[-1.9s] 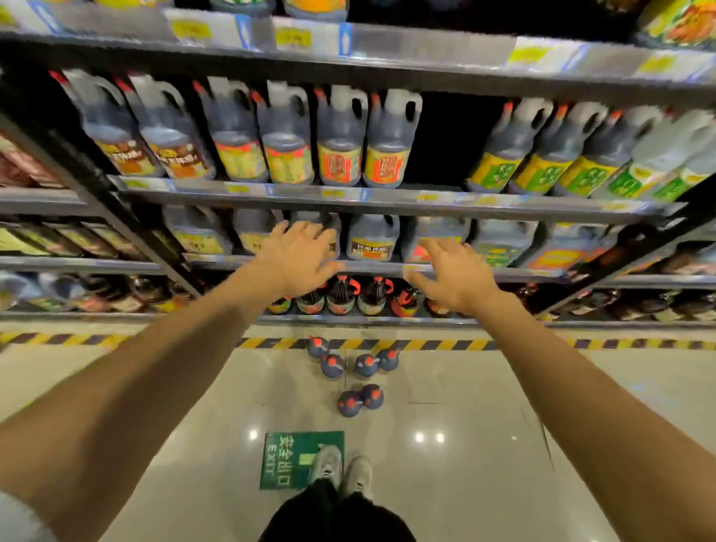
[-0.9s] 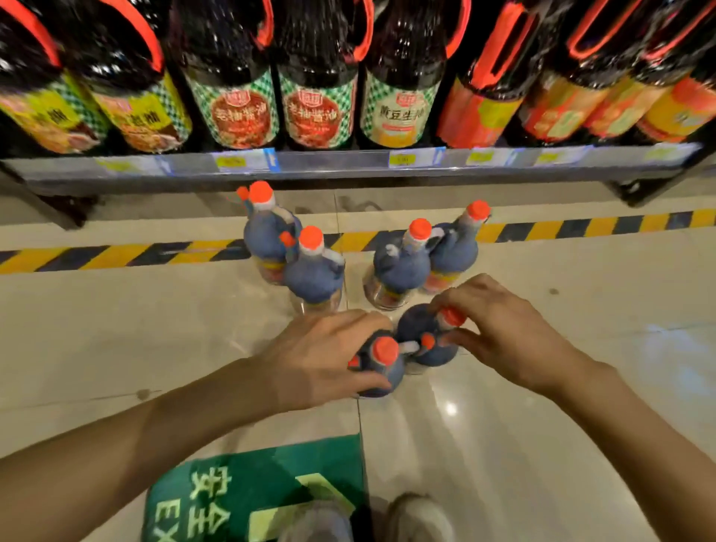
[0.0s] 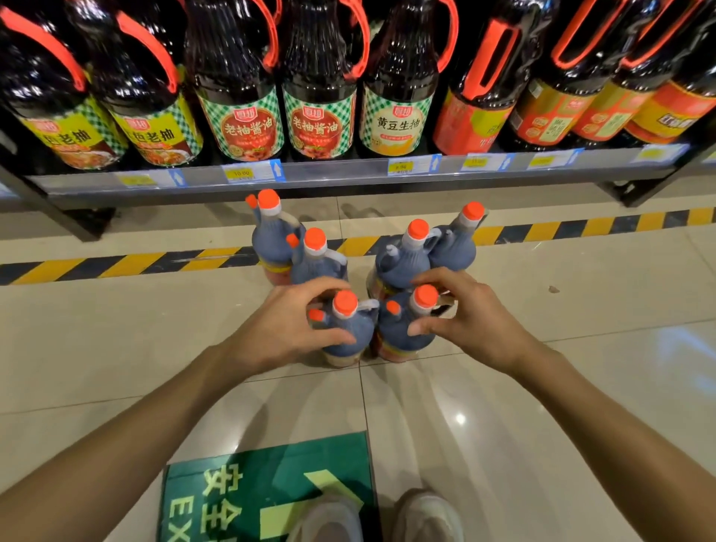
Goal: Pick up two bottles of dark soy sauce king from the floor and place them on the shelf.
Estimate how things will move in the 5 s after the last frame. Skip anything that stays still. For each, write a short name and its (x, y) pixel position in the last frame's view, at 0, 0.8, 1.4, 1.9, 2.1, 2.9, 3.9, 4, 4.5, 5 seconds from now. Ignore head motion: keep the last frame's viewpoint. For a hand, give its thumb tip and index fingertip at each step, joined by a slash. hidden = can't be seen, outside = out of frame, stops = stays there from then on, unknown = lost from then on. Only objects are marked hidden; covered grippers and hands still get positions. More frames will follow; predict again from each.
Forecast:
dark soy sauce bottle with red label: (346, 330) (348, 336) (353, 357) (371, 275) (394, 141) hidden hidden hidden hidden hidden
dark soy sauce bottle with red label: (406, 325) (411, 329) (419, 351) (482, 271) (599, 100) hidden hidden hidden hidden hidden
left hand: (353, 337)/(351, 294) (357, 375)/(345, 320) (365, 357)/(362, 336) (370, 282)/(372, 252) (375, 184)/(376, 177) unknown
right hand: (406, 329)/(412, 288) (403, 366)/(404, 315) (418, 349)/(409, 330) (463, 260)/(436, 250) (484, 160)/(451, 172) unknown

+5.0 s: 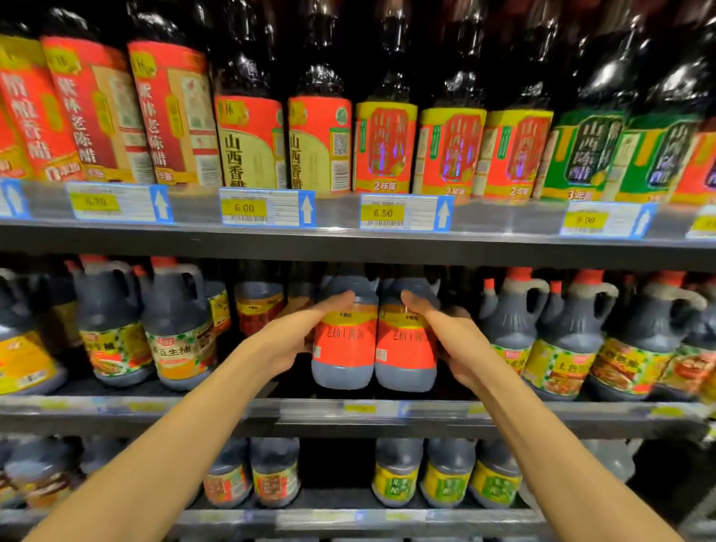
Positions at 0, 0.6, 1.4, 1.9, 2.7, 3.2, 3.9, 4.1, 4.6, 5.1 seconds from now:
dark soy sauce bottle with red label: (346, 327) (349, 333) (348, 329) (350, 326) (356, 309) (357, 308) (356, 305) stops
dark soy sauce bottle with red label: (407, 330) (406, 334) (408, 332) (405, 329) (406, 312) (407, 310) stops
left hand: (357, 296)/(352, 292) (357, 341)/(352, 309) (353, 330)/(323, 339) (353, 326)/(339, 334) (361, 305)/(348, 320) (358, 318)/(340, 334) (361, 315)/(339, 331) (360, 312)/(345, 336) (361, 309)/(345, 332) (365, 311)/(346, 328)
right hand: (403, 295)/(404, 299) (400, 333)/(408, 316) (406, 334)/(429, 335) (402, 331)/(424, 346) (399, 314)/(421, 314) (404, 323)/(426, 340) (412, 324)/(419, 332) (416, 324)/(423, 327) (414, 324)/(429, 324) (425, 327)/(430, 321)

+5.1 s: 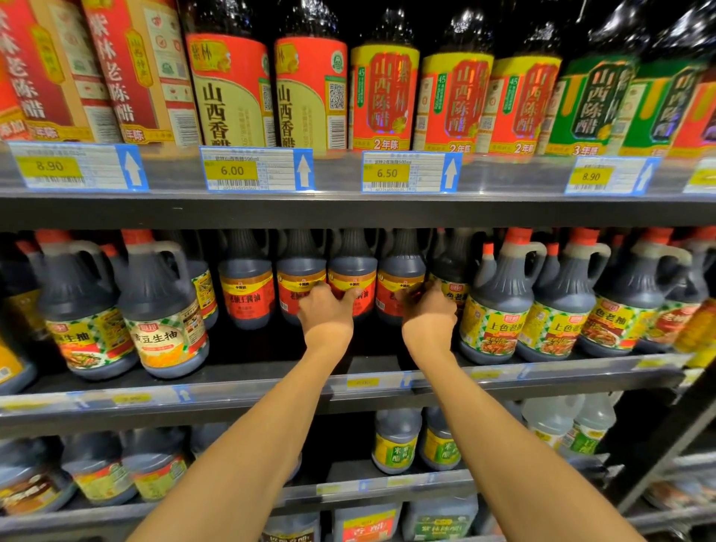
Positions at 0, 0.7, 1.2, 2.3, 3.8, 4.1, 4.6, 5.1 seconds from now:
left hand: (359, 285)/(341, 303) (356, 288)/(340, 297) (357, 288)/(339, 298) (359, 288)/(339, 296) (358, 289)/(338, 293) (360, 289)/(339, 294) (335, 305)/(313, 300) (231, 390)/(227, 355)
right hand: (421, 298)/(425, 292) (411, 306)/(426, 285) (408, 275)/(427, 252) (389, 265)/(415, 263) (389, 270)/(417, 255) (394, 274)/(420, 246) (419, 311)/(425, 291) (366, 421)/(409, 388)

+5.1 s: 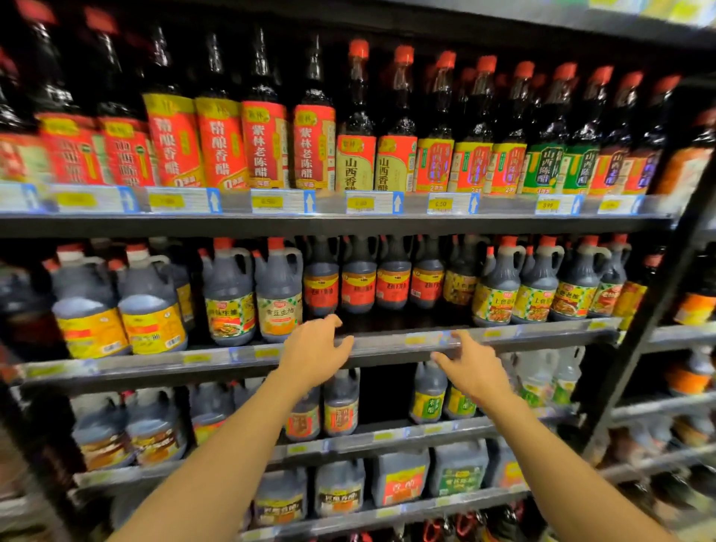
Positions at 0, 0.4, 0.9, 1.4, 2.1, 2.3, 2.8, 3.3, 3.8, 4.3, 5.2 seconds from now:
left hand: (352, 333)/(338, 318) (313, 384)/(306, 360) (306, 505)/(295, 471) outside outside outside outside outside outside outside outside
right hand: (432, 351)/(452, 335) (412, 408)/(433, 385) (389, 533)/(403, 496) outside outside outside outside outside outside outside outside

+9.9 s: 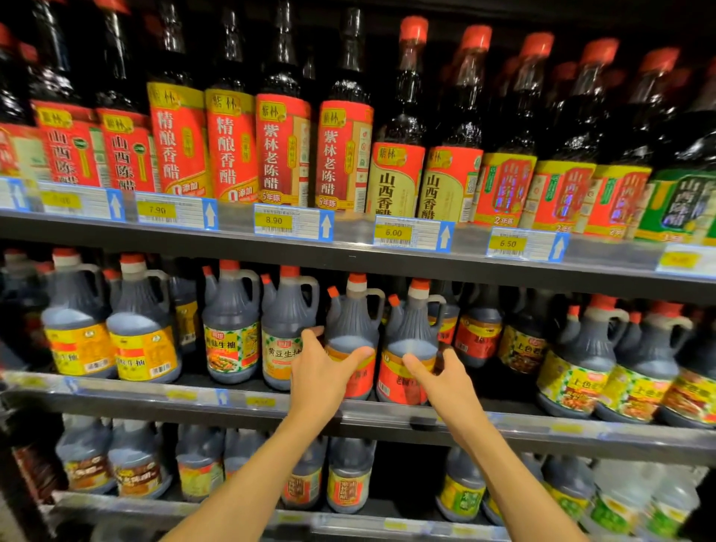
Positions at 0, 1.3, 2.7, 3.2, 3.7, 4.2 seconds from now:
left hand: (370, 344)/(315, 324) (362, 338)/(316, 321) (362, 337)/(314, 320) (361, 338)/(318, 325) (354, 346)/(322, 343) (340, 442)/(329, 401)
right hand: (405, 353)/(420, 359) (400, 343)/(419, 354) (400, 343)/(417, 354) (400, 344)/(415, 361) (405, 351)/(428, 358) (404, 445)/(430, 413)

